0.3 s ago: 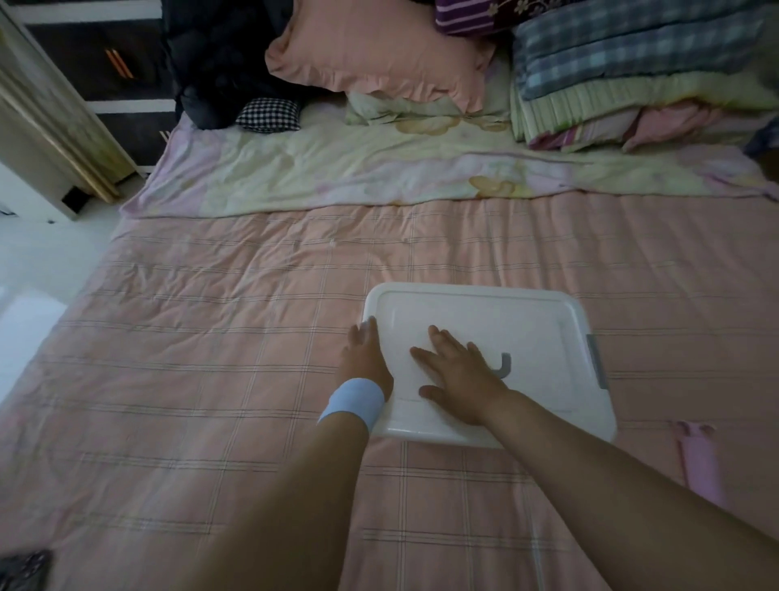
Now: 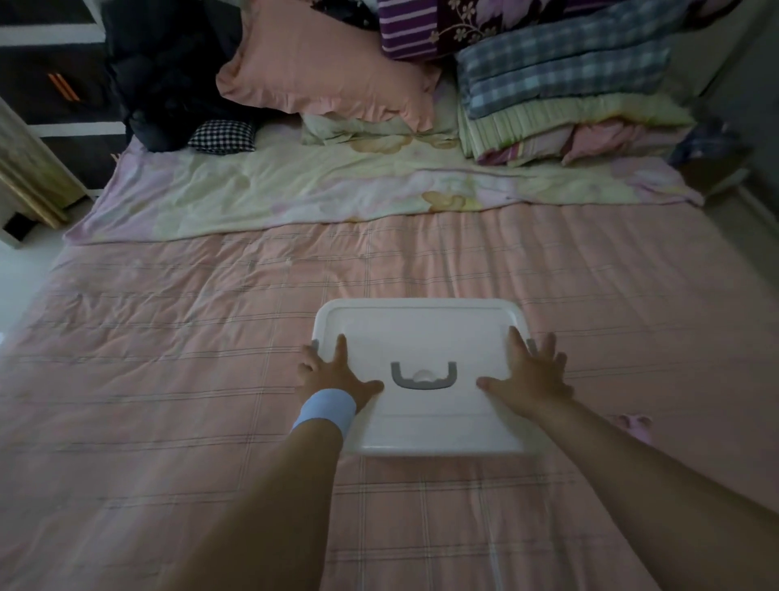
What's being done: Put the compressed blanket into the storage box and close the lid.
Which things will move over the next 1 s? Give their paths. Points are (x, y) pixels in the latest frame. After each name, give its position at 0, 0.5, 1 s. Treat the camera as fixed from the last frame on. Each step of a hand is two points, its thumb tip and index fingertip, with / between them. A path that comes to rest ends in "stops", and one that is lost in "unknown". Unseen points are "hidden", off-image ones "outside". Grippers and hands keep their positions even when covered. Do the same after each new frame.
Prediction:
white lidded storage box with gray handle: (424, 374) (369, 341) (341, 327)
left hand: (380, 383)/(338, 335) (321, 344)/(279, 316) (297, 339)/(264, 304)
right hand: (479, 379)/(515, 329) (418, 355)/(458, 313) (390, 345)/(422, 293)

